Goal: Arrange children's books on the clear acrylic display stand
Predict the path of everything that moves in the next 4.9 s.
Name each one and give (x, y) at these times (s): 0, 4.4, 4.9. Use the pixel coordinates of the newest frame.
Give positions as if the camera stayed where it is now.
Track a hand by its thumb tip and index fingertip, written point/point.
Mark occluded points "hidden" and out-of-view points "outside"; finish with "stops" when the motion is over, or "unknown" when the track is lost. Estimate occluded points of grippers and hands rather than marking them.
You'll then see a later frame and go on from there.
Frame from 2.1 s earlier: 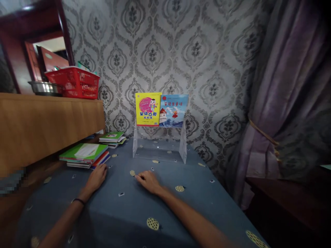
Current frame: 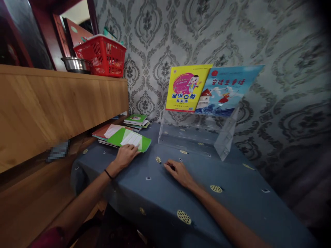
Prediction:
green picture puzzle book: (129, 139) (163, 164) (163, 164)
right hand: (164, 164)/(166, 170) (148, 158)/(146, 153) (149, 158)/(147, 153)

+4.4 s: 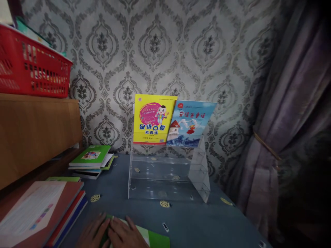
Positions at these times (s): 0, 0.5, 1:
right hand: (108, 241)/(104, 229) (110, 243)/(107, 229) (114, 241)/(113, 235)

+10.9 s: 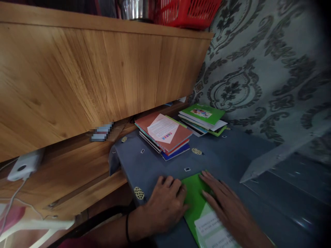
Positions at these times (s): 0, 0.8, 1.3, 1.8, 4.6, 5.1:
green picture puzzle book: (213, 222) outside outside hidden hidden hidden
left hand: (190, 207)/(184, 191) (201, 231)/(213, 235) unknown
right hand: (203, 193)/(197, 177) outside/(246, 227) outside outside (255, 234)/(255, 215) (255, 233)/(255, 214)

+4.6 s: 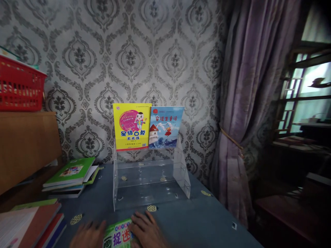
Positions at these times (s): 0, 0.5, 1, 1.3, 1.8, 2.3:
right hand: (128, 247)/(125, 228) (127, 246)/(125, 227) outside/(130, 224) outside/(130, 225) outside/(130, 225) outside/(131, 224)

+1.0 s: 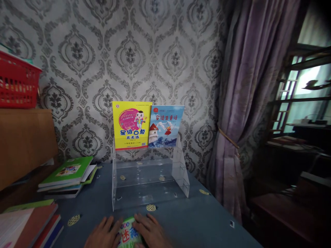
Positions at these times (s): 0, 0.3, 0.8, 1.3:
left hand: (113, 232)/(122, 220) (119, 229)/(127, 218) (119, 234)/(130, 220) (129, 236)/(136, 222)

